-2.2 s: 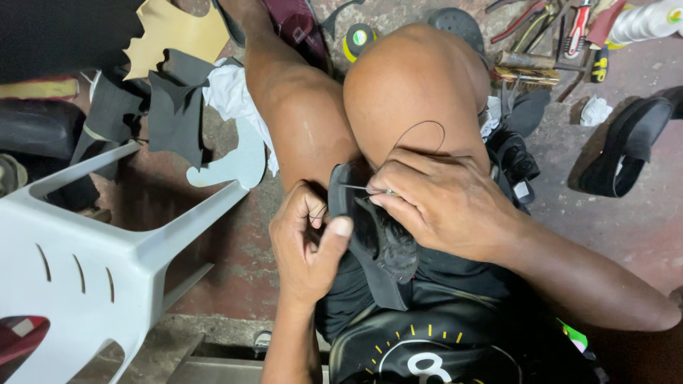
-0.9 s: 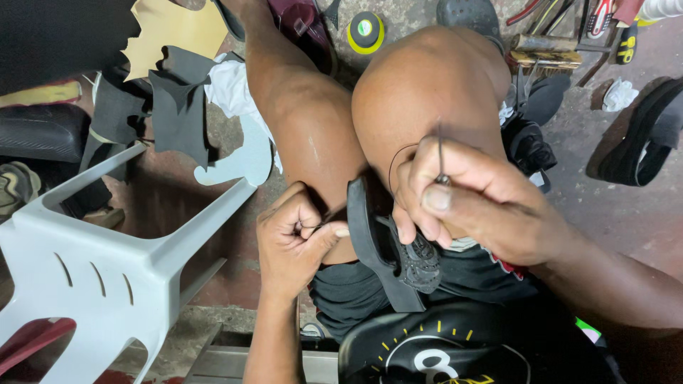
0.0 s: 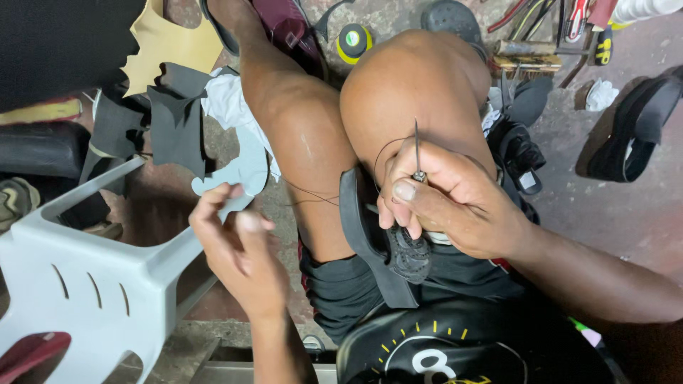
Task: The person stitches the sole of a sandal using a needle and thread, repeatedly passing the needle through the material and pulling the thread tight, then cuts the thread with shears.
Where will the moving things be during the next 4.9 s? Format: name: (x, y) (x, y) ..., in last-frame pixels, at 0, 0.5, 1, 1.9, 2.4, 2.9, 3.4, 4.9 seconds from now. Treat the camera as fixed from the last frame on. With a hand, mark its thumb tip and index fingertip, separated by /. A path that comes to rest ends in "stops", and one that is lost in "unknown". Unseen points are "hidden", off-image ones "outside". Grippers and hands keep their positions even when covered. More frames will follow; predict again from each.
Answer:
black sandal: (380, 237) (372, 240) (373, 254) (392, 253) (395, 249) (398, 250) (398, 244) (379, 242)
wooden-handled stitching awl: (418, 173) (553, 229) (442, 233) (402, 212) (425, 212) (473, 196) (467, 197) hidden
black stitching thread: (318, 197) (410, 220) (414, 200) (302, 207) (286, 204) (279, 211) (280, 199) (356, 202)
left hand: (249, 211)/(224, 188) (339, 232)/(322, 197) (344, 254)/(321, 218) (376, 246)/(360, 204) (388, 243)/(378, 191) (417, 274)/(391, 203) (418, 269)/(400, 201) (348, 213)/(350, 198)
right hand: (400, 187)/(401, 202) (529, 249)/(528, 259) (444, 239)/(416, 222) (433, 235)/(394, 206) (435, 217)/(411, 203) (448, 208)/(446, 207) (436, 214)/(436, 208) (409, 200)/(405, 198)

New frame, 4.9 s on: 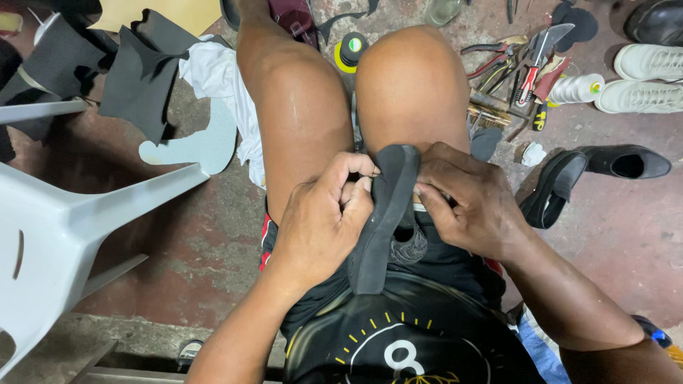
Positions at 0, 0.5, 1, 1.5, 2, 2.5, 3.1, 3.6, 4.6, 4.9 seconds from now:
black sandal: (386, 219) (384, 212) (386, 204) (388, 211) (389, 209) (395, 203) (388, 199) (402, 213) (361, 209) (357, 209)
wooden-handled stitching awl: hidden hidden hidden hidden (424, 174) (417, 183) (487, 177) (461, 177) (394, 168) (429, 150)
black stitching thread: (374, 175) (366, 166) (373, 165) (378, 173) (378, 168) (415, 158) (416, 168) (433, 161) (317, 177) (305, 181)
left hand: (364, 184)/(367, 171) (353, 181)/(362, 170) (364, 178)/(365, 169) (367, 181)/(371, 169) (375, 176)/(376, 162) (399, 188)/(379, 146) (368, 176)/(354, 134) (411, 169)/(409, 155) (286, 177)/(291, 145) (281, 179)/(288, 150)
right hand: (419, 184)/(418, 180) (419, 183)/(417, 173) (421, 179)/(421, 174) (421, 185)/(423, 168) (411, 183)/(434, 178) (430, 180)/(409, 187) (476, 183)/(471, 174) (464, 184)/(459, 174) (382, 182)/(385, 156) (401, 157)/(409, 148)

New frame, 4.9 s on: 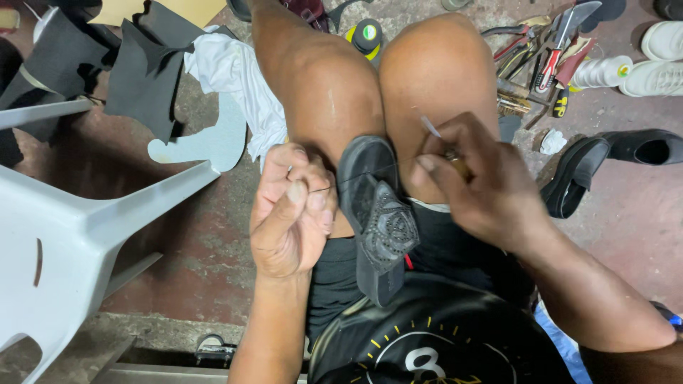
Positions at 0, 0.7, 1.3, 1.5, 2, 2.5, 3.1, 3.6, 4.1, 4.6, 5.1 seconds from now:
black sandal: (376, 219) (399, 240) (411, 237) (417, 250) (400, 229) (420, 253) (421, 226) (421, 220) (407, 218) (407, 213) (412, 216)
wooden-handled stitching awl: (450, 153) (437, 179) (567, 255) (467, 191) (524, 145) (446, 195) (536, 90) (471, 204) (470, 181) stops
black stitching thread: (320, 190) (371, 222) (470, 210) (394, 217) (444, 159) (397, 202) (443, 126) (473, 112) (473, 102) (479, 102) (480, 100)
left hand: (295, 189)/(301, 156) (411, 230)/(376, 126) (413, 218)/(408, 141) (419, 223)/(418, 136) (376, 187)/(345, 129) (423, 230)/(423, 134) (443, 231)/(399, 118) (407, 209)/(391, 156) (392, 191)/(383, 168) (350, 177)/(344, 161) (389, 173)/(387, 161)
right hand: (420, 160)/(428, 149) (400, 176)/(411, 169) (529, 271)/(541, 270) (430, 217)/(444, 175) (497, 152)/(505, 144) (416, 218)/(428, 181) (539, 78)/(537, 81) (457, 219)/(440, 176) (404, 219)/(444, 148) (408, 210)/(447, 143) (419, 211)/(449, 144)

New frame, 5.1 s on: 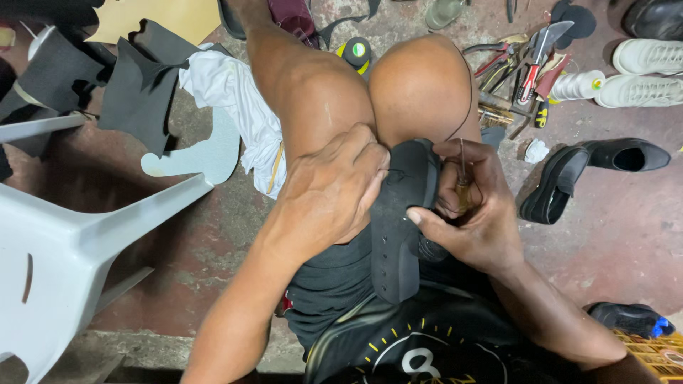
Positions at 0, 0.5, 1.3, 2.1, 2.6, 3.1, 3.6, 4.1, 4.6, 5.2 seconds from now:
black sandal: (403, 219) (385, 223) (386, 218) (380, 236) (378, 237) (397, 231) (395, 226) (395, 226) (395, 226) (391, 241)
wooden-handled stitching awl: (462, 186) (424, 190) (424, 187) (417, 207) (437, 180) (420, 194) (512, 165) (476, 163) (488, 152) (534, 193)
black stitching thread: (468, 107) (341, 186) (320, 193) (453, 113) (451, 108) (370, 111) (421, 128) (409, 149) (407, 137) (440, 211)
left hand: (381, 176)/(379, 164) (314, 199)/(279, 231) (255, 194)/(238, 221) (341, 190)/(319, 227) (337, 190)/(317, 228) (329, 190)/(329, 185) (352, 209)/(306, 214) (346, 202)/(298, 218) (340, 197)/(299, 215) (398, 224)/(364, 153)
right hand: (411, 215)/(440, 149) (371, 234)/(396, 157) (367, 221)/(389, 144) (386, 248)/(424, 144) (427, 220)/(431, 149) (413, 213)/(426, 208) (514, 142)/(501, 171) (447, 168)/(458, 192) (465, 151)/(476, 178) (546, 171)/(540, 153)

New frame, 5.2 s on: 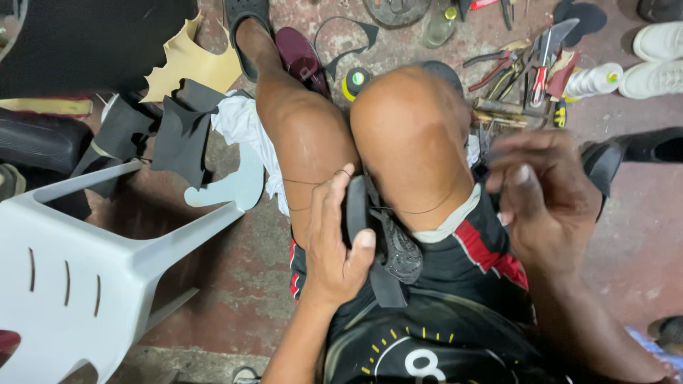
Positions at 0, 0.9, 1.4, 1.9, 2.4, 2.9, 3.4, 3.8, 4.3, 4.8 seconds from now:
black sandal: (381, 243) (382, 249) (376, 247) (377, 245) (378, 246) (378, 250) (380, 253) (376, 250) (381, 251) (373, 263)
wooden-handled stitching awl: (512, 187) (405, 216) (407, 215) (409, 214) (412, 213) (411, 219) (413, 220) (407, 225) (414, 223) (441, 217)
black stitching thread: (418, 211) (342, 179) (335, 181) (337, 180) (338, 178) (346, 184) (347, 187) (348, 182) (349, 185) (327, 199)
left hand: (377, 226)/(347, 166) (353, 233)/(352, 171) (335, 221)/(348, 165) (337, 216)/(350, 164) (341, 217)/(355, 166) (339, 218)/(370, 187) (339, 221)/(369, 191) (337, 213)/(370, 190) (337, 209)/(370, 191) (322, 250)/(353, 198)
right hand: (519, 164)/(513, 148) (391, 232)/(394, 231) (386, 237)/(384, 234) (390, 235)/(386, 232) (391, 233)/(393, 235) (391, 241)/(397, 241) (393, 243)/(399, 241) (387, 246)/(385, 240) (392, 244)/(394, 239) (415, 227)/(405, 221)

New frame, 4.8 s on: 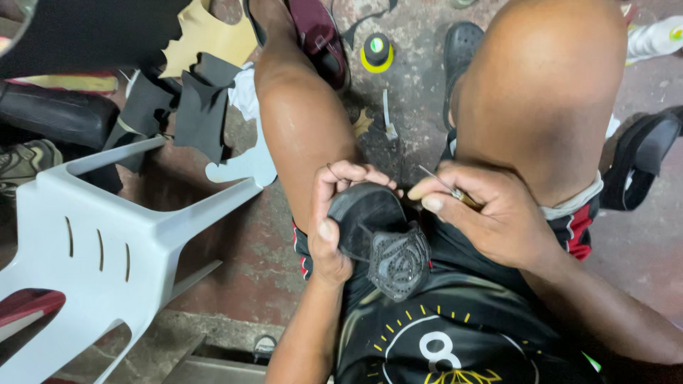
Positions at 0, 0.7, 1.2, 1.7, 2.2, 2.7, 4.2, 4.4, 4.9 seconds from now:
black sandal: (381, 239) (407, 216) (390, 212) (389, 184) (383, 202) (372, 202) (371, 175) stops
wooden-handled stitching awl: (456, 192) (465, 197) (513, 180) (486, 119) (515, 144) (530, 85) (486, 126) stops
black stitching thread: (332, 172) (352, 182) (428, 188) (426, 169) (423, 170) (399, 153) (428, 127) (427, 119) (430, 113)
metal shears: hidden hidden (509, 103) (509, 103) (509, 103) (509, 103) (406, 240) (401, 238) (401, 234)
left hand: (326, 223)/(361, 172) (359, 200)/(373, 189) (380, 208)/(324, 209) (378, 193)/(322, 201) (347, 199)/(323, 210) (334, 200)/(305, 196) (347, 205)/(354, 204) (362, 197)/(362, 204) (348, 184)/(356, 189)
right hand: (428, 203)/(417, 197) (443, 205)/(451, 185) (524, 156)/(510, 175) (468, 128)/(472, 149) (500, 106)/(493, 122) (525, 84)/(518, 77) (401, 257)/(373, 246) (392, 257)/(367, 242) (432, 285)/(420, 278)

